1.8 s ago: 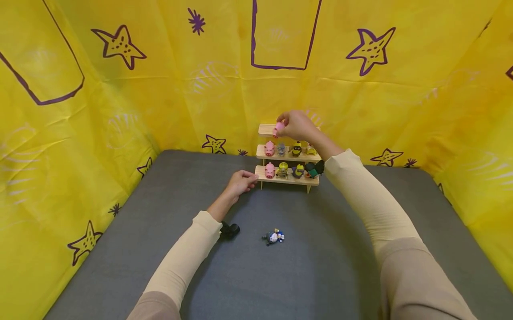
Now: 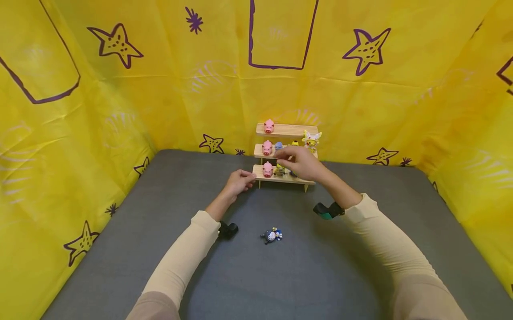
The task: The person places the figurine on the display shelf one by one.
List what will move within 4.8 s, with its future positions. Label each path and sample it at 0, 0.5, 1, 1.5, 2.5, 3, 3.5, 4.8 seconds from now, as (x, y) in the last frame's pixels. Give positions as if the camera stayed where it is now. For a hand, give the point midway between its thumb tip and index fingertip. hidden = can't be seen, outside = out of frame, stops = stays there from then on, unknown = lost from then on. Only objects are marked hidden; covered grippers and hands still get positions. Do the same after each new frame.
blue, black and white figurine: (272, 236) (272, 236) (270, 236) (272, 241) (274, 226) (286, 203) (292, 182) (296, 116)
right hand: (273, 160) (266, 211) (264, 238) (268, 245) (270, 229) (281, 206) (288, 183) (294, 115)

